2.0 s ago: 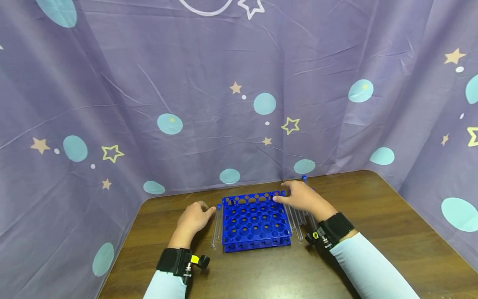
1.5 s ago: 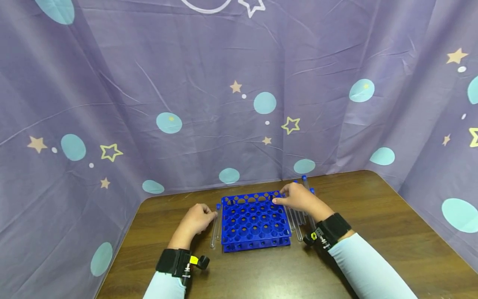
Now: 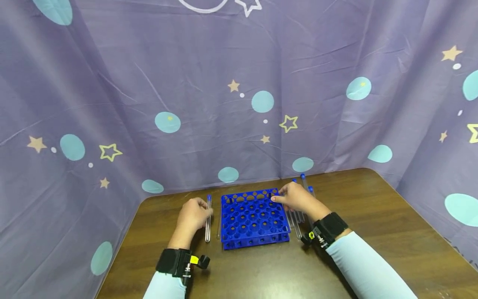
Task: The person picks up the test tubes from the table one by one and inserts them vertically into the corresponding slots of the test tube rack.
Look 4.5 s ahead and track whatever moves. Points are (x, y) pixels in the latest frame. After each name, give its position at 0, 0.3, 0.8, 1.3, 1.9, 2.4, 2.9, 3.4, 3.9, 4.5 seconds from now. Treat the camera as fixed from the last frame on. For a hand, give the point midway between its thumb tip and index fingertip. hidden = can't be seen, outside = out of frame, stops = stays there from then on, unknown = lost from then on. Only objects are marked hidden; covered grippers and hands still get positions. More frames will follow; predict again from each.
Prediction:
clear test tube with blue cap: (208, 218) (206, 207) (209, 190) (217, 179) (223, 186) stops
left hand: (204, 210) (202, 198) (203, 184) (211, 173) (217, 180) (218, 184) (219, 187) (220, 189) (220, 190) (217, 193)

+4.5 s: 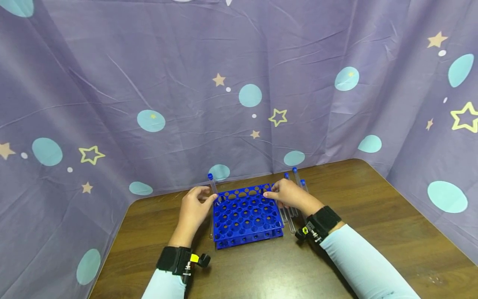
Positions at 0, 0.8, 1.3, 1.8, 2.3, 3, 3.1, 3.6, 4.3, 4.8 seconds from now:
clear test tube with blue cap: (304, 185) (304, 185) (304, 185) (304, 185) (304, 185) (304, 185) (290, 205) (297, 201) stops
left hand: (208, 192) (208, 211) stops
right hand: (261, 197) (261, 195) (261, 196) (262, 196) (289, 179) (302, 191) (301, 191) (305, 188) stops

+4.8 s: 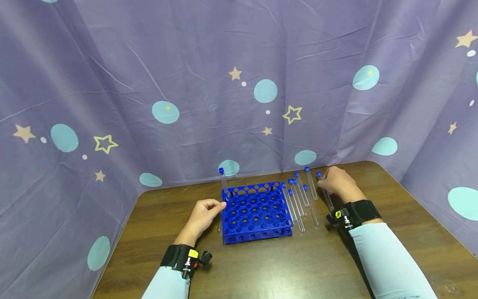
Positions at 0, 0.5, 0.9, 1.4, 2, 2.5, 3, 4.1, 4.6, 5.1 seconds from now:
clear test tube with blue cap: (326, 194) (321, 179) (313, 169) (309, 159) (291, 156) (257, 162) (236, 167) (235, 181) stops
right hand: (319, 187) (313, 171) (308, 159) (305, 151) (287, 149) (251, 157) (232, 164) (229, 179) stops

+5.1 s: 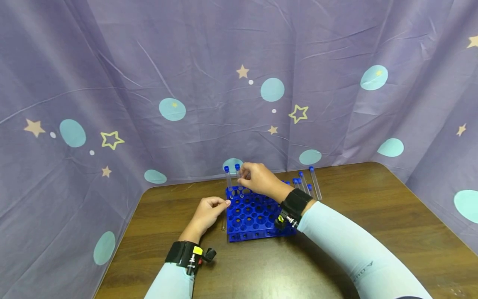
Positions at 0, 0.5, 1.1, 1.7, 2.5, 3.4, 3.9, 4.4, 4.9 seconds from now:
clear test tube with blue cap: (316, 184) (316, 184) (316, 184) (316, 184) (322, 183) (325, 184) (326, 184) (326, 184) (324, 178)
right hand: (233, 180) (237, 179) (264, 172) (296, 168) (311, 177) (315, 185) (313, 185) (314, 185) (313, 176)

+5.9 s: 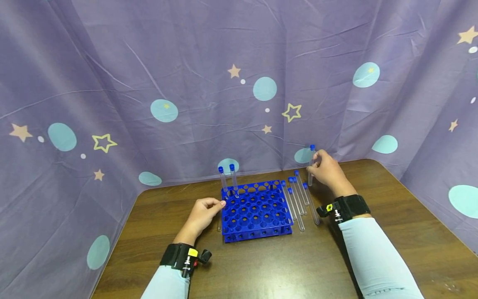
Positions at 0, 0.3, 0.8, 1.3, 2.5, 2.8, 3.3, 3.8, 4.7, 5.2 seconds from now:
clear test tube with blue cap: (311, 165) (311, 163) (311, 161) (305, 157) (250, 163) (246, 169) (245, 175) stops
right hand: (306, 165) (306, 162) (307, 161) (300, 157) (243, 163) (239, 168) (238, 177) (239, 182) (241, 180) (261, 170)

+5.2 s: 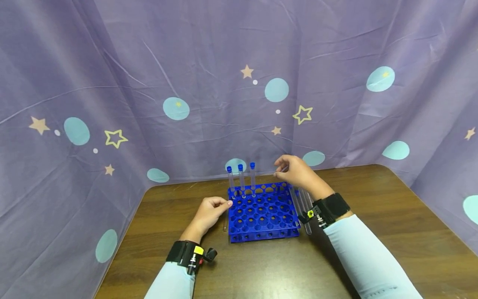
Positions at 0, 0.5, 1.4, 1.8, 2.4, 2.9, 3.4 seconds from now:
clear test tube with blue cap: (320, 200) (320, 200) (320, 200) (320, 200) (328, 206) (328, 201) (331, 198)
right hand: (269, 171) (288, 171) (311, 189) (311, 193) (311, 194) (312, 190) (314, 190)

